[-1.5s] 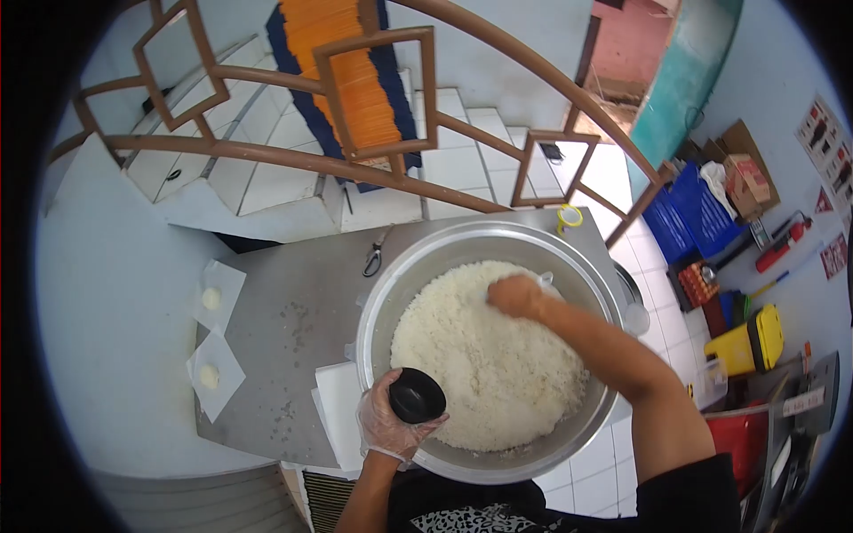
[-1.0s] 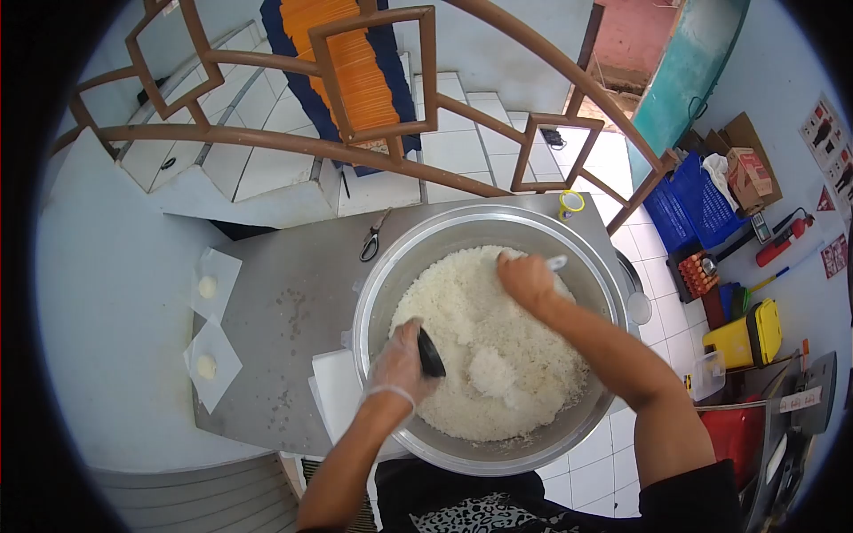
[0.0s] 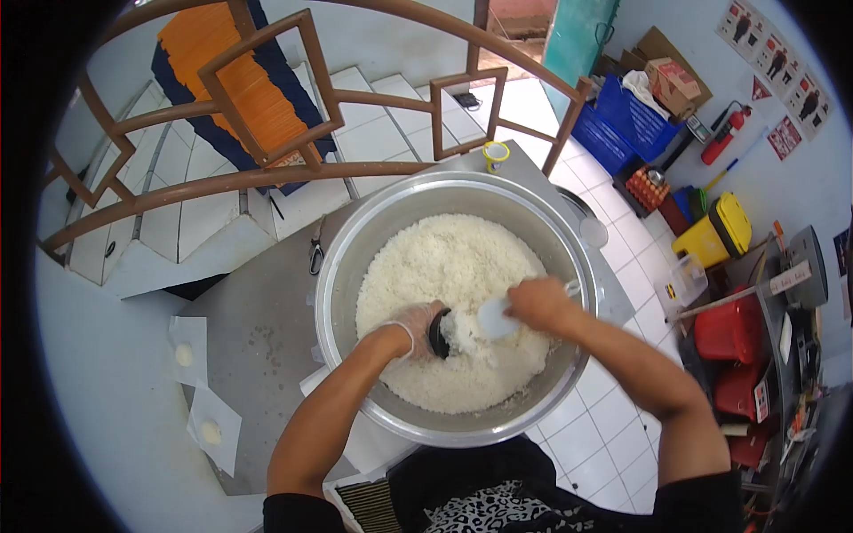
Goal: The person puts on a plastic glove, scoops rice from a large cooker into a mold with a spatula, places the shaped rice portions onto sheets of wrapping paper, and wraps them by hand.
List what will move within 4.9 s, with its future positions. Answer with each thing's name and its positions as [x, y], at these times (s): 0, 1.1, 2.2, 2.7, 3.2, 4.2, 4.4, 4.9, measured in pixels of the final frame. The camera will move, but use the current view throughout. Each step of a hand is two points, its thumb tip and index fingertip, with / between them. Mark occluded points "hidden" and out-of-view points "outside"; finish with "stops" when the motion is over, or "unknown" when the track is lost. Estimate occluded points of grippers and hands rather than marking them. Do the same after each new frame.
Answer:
black round rice mold: [441, 333] [454, 340] [444, 321] [451, 336] [453, 333] [454, 294] [458, 283] [438, 277]
white plastic rice spatula: [504, 314] [468, 339] [443, 319] [452, 329] [458, 333] [469, 271] [452, 280] [497, 272]
left hand: [441, 363]/[446, 324] [457, 370]/[439, 326] [470, 343]/[413, 273] [477, 372]/[405, 279] [481, 367]/[416, 273] [473, 307]/[412, 258] [474, 293]/[422, 245] [469, 293]/[410, 255]
right hand: [498, 325]/[515, 318] [484, 362]/[485, 358] [488, 333]/[471, 317] [495, 339]/[478, 325] [501, 339]/[478, 329] [509, 297]/[487, 279] [502, 299]/[481, 280] [520, 282]/[495, 268]

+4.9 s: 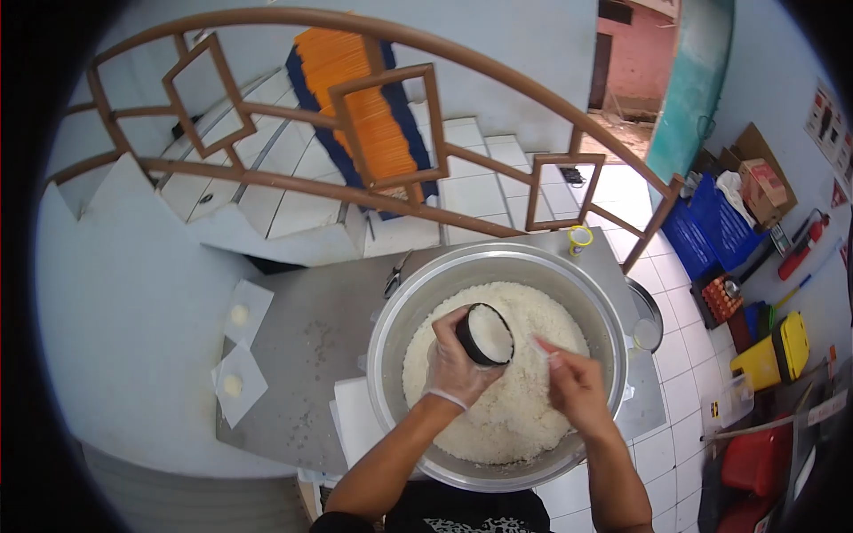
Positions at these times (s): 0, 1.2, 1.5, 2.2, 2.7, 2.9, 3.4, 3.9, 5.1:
black round rice mold: [485, 334] [263, 416] [275, 426] [321, 462] [286, 417] [258, 370] [327, 364] [405, 385] [403, 384]
white plastic rice spatula: [538, 346] [523, 393] [523, 393] [523, 393] [523, 393] [523, 393] [535, 388] [578, 335] [519, 333]
wrapping paper sheet for a rice portion: [355, 416] [355, 416] [353, 418] [311, 399] [269, 352] stops
left hand: [507, 356]/[467, 309] [266, 414]/[263, 401] [278, 426]/[283, 414] [313, 466]/[342, 444] [273, 414]/[300, 409] [239, 359]/[271, 360] [318, 394]/[334, 327] [431, 409]/[392, 357] [428, 407]/[390, 355]
right hand: [549, 359]/[534, 342] [357, 457]/[366, 445] [369, 453]/[370, 450] [289, 373]/[295, 373] [297, 399]/[296, 394] [350, 396]/[347, 390] [537, 410]/[554, 398] [581, 341]/[582, 347] [529, 344]/[532, 341]

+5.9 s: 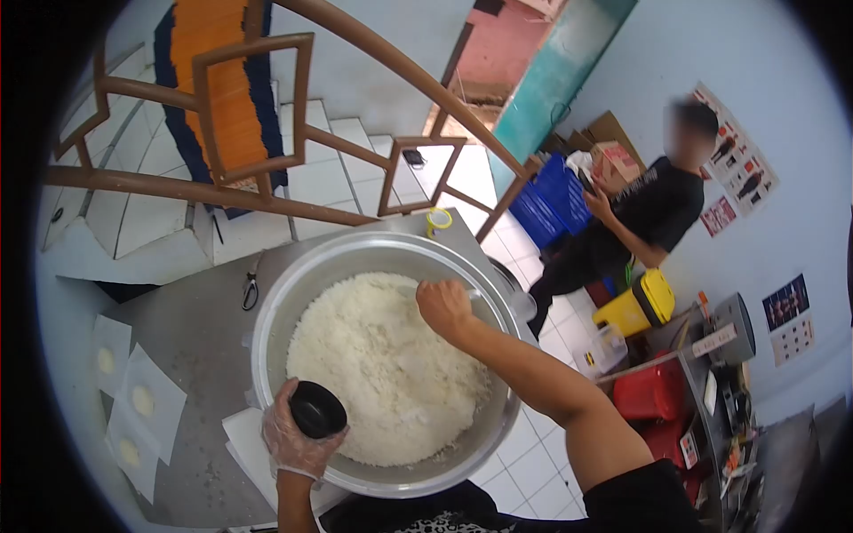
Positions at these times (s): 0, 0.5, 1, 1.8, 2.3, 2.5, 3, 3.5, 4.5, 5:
black round rice mold: [317, 409] [347, 340] [372, 371] [380, 375] [376, 388] [394, 394] [395, 393] [391, 382] [281, 516] [270, 453]
white plastic rice spatula: [417, 294] [481, 324] [434, 360] [389, 373] [381, 394] [379, 397] [381, 390] [398, 363] [418, 387] [418, 387]
left hand: [347, 435]/[295, 386] [347, 359]/[345, 319] [362, 397]/[376, 356] [402, 403]/[370, 350] [414, 407]/[360, 353] [415, 412]/[373, 354] [416, 420]/[364, 344] [411, 403]/[349, 341] outside/[248, 491] [221, 508]/[188, 477]
right hand: [427, 299]/[430, 298] [439, 327]/[443, 327] [449, 375]/[452, 376] [442, 413]/[434, 392] [429, 418]/[412, 390] [425, 418]/[405, 398] [428, 414]/[412, 396] [436, 391]/[417, 382] [308, 496]/[292, 508] [272, 469]/[259, 445]

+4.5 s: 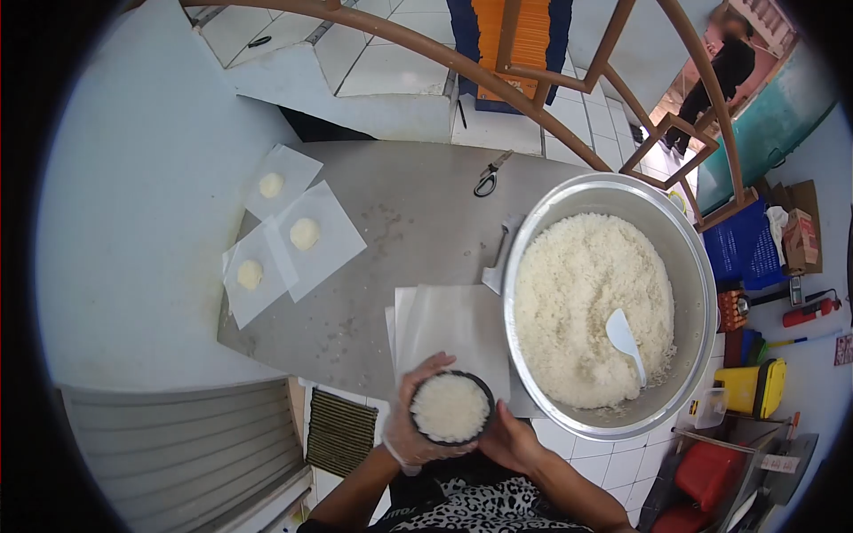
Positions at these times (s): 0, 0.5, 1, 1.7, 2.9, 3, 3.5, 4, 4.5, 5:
black round rice mold: [450, 408] [440, 337] [343, 349] [346, 363] [382, 364] [373, 344] [476, 333] [573, 331] [568, 327] [565, 327]
white plastic rice spatula: [624, 340] [624, 340] [624, 340] [624, 340] [624, 340] [624, 340] [622, 334] [641, 313] [684, 267] [624, 309]
wrapping paper sheet for a rice portion: [450, 338] [450, 338] [450, 338] [429, 339] [361, 214] stops
left hand: [476, 446]/[442, 370] [346, 368]/[324, 323] [358, 375]/[339, 321] [344, 388]/[353, 345] [381, 386]/[384, 340] [377, 372]/[374, 318] [486, 379]/[479, 278] [582, 365]/[577, 290] [581, 356]/[569, 289] [577, 355]/[561, 289]
right hand: [496, 398]/[458, 403] [429, 352]/[434, 325] [395, 357]/[401, 354] [421, 371]/[415, 358] [366, 276]/[372, 260] [386, 321]/[402, 314] [633, 337]/[639, 337] [670, 338]/[672, 321] [668, 260]/[667, 260] [650, 320]/[649, 317]

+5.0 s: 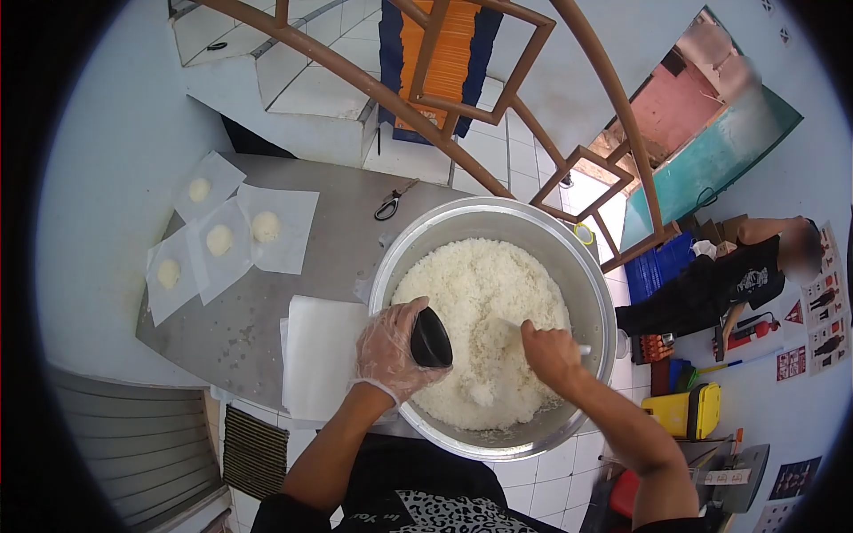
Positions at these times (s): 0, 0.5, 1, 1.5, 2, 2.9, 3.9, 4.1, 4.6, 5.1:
black round rice mold: [429, 338] [431, 336] [437, 346] [476, 315] [478, 348] [469, 380] [485, 354] stops
white plastic rice spatula: [514, 333] [505, 321] [509, 356] [502, 368] [525, 412] [524, 430] [525, 350] [508, 356] [461, 359] [465, 354]
left hand: [444, 368]/[424, 301] [446, 364]/[425, 300] [440, 375]/[438, 312] [454, 328]/[488, 304] [451, 351]/[486, 331] [456, 404]/[464, 364] [502, 391]/[484, 332] [501, 389]/[481, 324] [496, 381]/[478, 322] [492, 388]/[475, 331]
right hand: [536, 341]/[535, 338] [518, 331]/[516, 318] [525, 360]/[527, 356] [526, 383]/[527, 381] [491, 378]/[491, 381] [507, 401]/[510, 397] [568, 386]/[569, 349] [554, 388]/[548, 358] [512, 391]/[500, 361] [512, 385]/[501, 365]

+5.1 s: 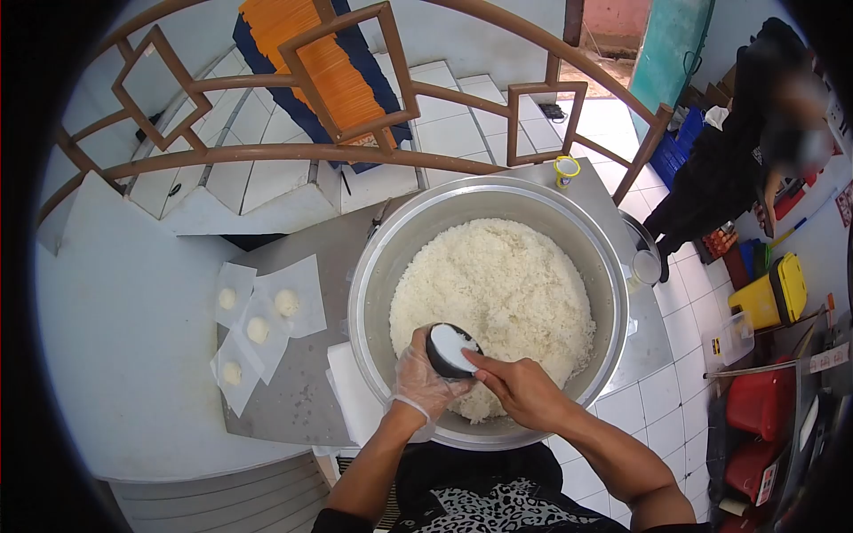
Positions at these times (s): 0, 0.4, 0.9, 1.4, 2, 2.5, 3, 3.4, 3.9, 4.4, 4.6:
black round rice mold: [453, 352] [465, 339] [441, 330] [449, 343] [397, 338] [379, 388] [237, 371] [261, 408] [298, 409] [337, 436] [335, 438]
white plastic rice spatula: [456, 349] [470, 333] [510, 303] [466, 338] [445, 337] [510, 347] stops
wrapping paper sheet for a rice portion: [353, 390] [353, 390] [353, 390] [353, 390] [353, 390] [353, 390] [353, 390] [346, 390] [336, 389] [341, 387] [352, 356]
left hand: [477, 379]/[438, 330] [476, 362]/[441, 310] [421, 343]/[438, 304] [412, 309]/[467, 334] [350, 318]/[416, 323] [384, 402]/[367, 370] [232, 374]/[244, 360] [259, 409]/[271, 397] [296, 408]/[307, 401] [329, 442]/[355, 418] [328, 443]/[355, 419]
right hand: [479, 375]/[471, 355] [493, 351]/[481, 332] [532, 339]/[513, 311] [481, 370]/[468, 342] [444, 374]/[428, 356] [465, 350]/[478, 319] [350, 426]/[358, 413] [364, 416]/[363, 413] [355, 414]/[351, 406] [344, 361]/[345, 361] [334, 303]/[344, 305]

